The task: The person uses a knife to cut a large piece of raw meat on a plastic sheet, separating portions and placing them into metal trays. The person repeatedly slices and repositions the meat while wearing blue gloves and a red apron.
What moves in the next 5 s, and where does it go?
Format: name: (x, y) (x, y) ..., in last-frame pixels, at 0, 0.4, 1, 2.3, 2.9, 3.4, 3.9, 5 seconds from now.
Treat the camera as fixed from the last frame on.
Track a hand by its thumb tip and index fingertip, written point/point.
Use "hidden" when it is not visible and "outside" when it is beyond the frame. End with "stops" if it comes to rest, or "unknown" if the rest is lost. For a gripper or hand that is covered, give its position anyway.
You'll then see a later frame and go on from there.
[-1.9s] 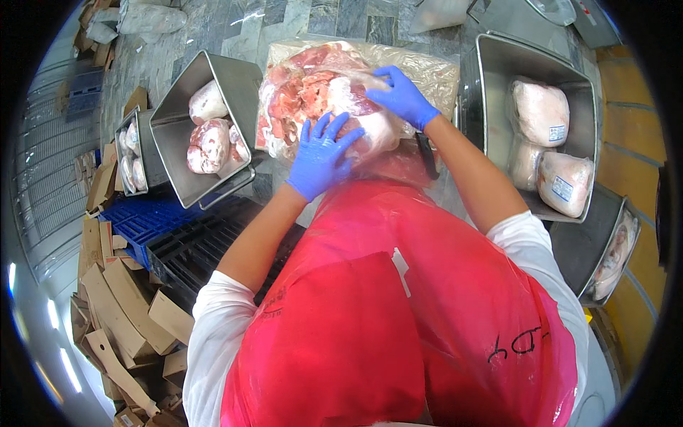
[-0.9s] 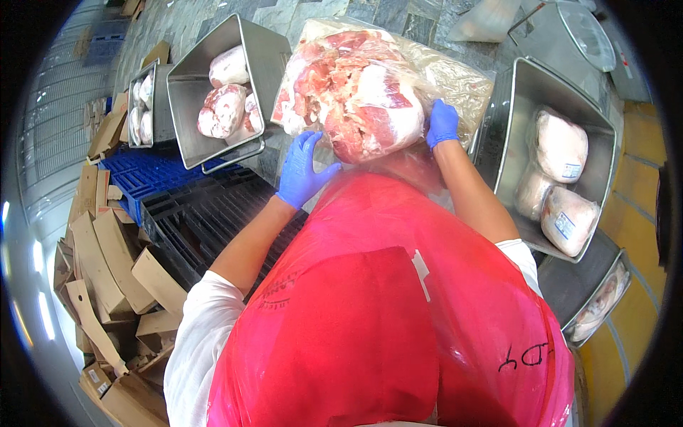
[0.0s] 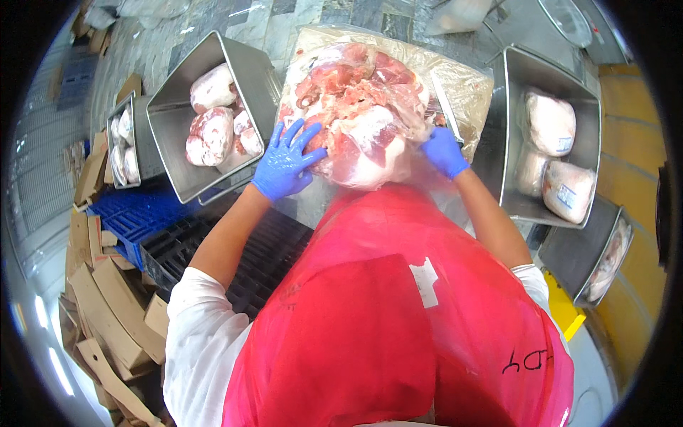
large piece of raw meat: (355, 115) (350, 111) (349, 115) (341, 109) (346, 114) (356, 102) (360, 107) (347, 109)
long knife with black handle: (451, 122) (451, 122) (451, 122) (451, 122) (451, 122) (451, 122) (451, 122) (484, 147)
clear plastic meat wrapping: (411, 126) (427, 123) (401, 122) (401, 130) (407, 155) (394, 154) (415, 139) (403, 145)
left hand: (305, 168)/(321, 151) (294, 164)/(311, 146) (323, 149)/(310, 138) (288, 119)/(282, 111) (295, 117)/(287, 109) (376, 108)/(364, 89) (357, 100)/(348, 91) (270, 144)/(271, 143)
right hand: (423, 138)/(424, 137) (458, 104)/(454, 103) (366, 77)/(364, 66) (407, 85)/(404, 92) (385, 114)/(386, 106) (392, 134)/(389, 130) (437, 107)/(435, 102) (486, 184)/(493, 179)

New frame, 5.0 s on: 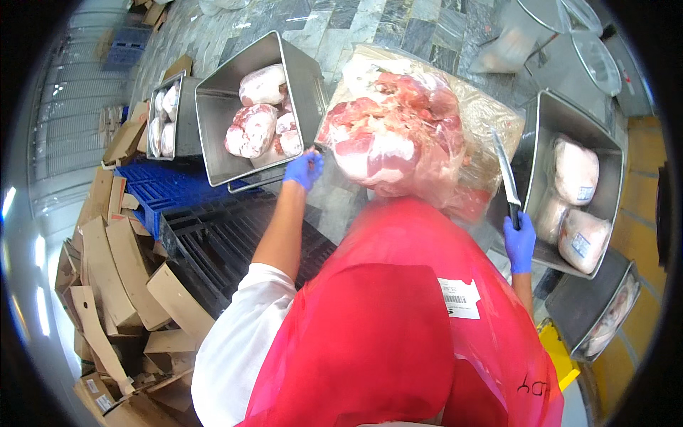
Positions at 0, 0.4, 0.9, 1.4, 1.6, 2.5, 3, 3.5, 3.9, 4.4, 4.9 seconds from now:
large piece of raw meat: (390, 128) (390, 128) (401, 131) stops
long knife with black handle: (509, 184) (476, 183) (450, 162) (444, 180) (448, 176) (444, 179) (464, 137) (435, 150) (409, 162) (399, 187) (421, 193)
left hand: (312, 148)/(313, 148) (283, 112)/(283, 114) (367, 112)/(346, 102) (363, 111)/(349, 100) (360, 109)/(347, 99) (364, 116)/(351, 102) (366, 122)/(353, 104) (364, 119)/(349, 104) (367, 115)/(350, 102) stops
right hand: (506, 220)/(514, 216) (496, 246)/(509, 223) (497, 225)/(493, 196) (464, 235)/(468, 207) (479, 233)/(480, 205) (496, 220)/(496, 201) (531, 166)/(522, 161) (467, 215)/(471, 195) (443, 225)/(452, 199) (442, 226)/(449, 202) (427, 217)/(434, 201)

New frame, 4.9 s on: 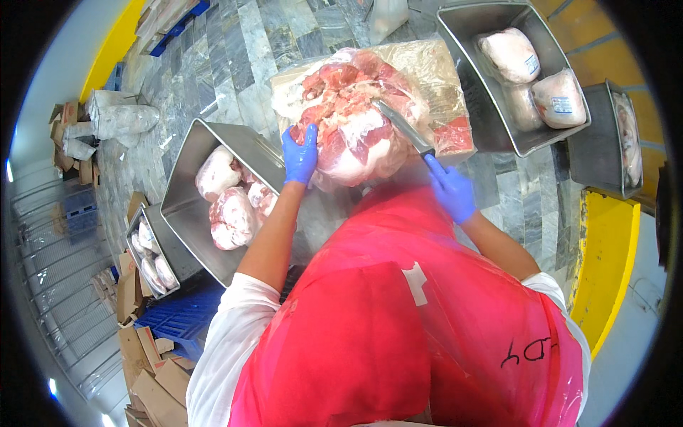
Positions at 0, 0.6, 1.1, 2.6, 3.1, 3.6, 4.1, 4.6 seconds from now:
long knife with black handle: (412, 136) (400, 129) (502, 145) (461, 120) (430, 86) (427, 89) (445, 126) (440, 109)
clear plastic meat wrapping: (410, 126) (410, 126) (404, 118) (411, 97) (415, 113) stops
left hand: (313, 127)/(291, 128) (345, 110)/(312, 88) (377, 85)/(359, 86) (379, 65)/(375, 58) (317, 123)/(298, 116) (326, 126)/(302, 125) (317, 124)/(296, 124) (321, 120)/(299, 122)
right hand: (430, 175)/(426, 156) (420, 178)/(420, 153) (509, 192)/(516, 171) (504, 153)/(491, 129) (476, 97)/(464, 86) (476, 102)/(454, 87) (479, 160)/(468, 134) (491, 122)/(474, 106)

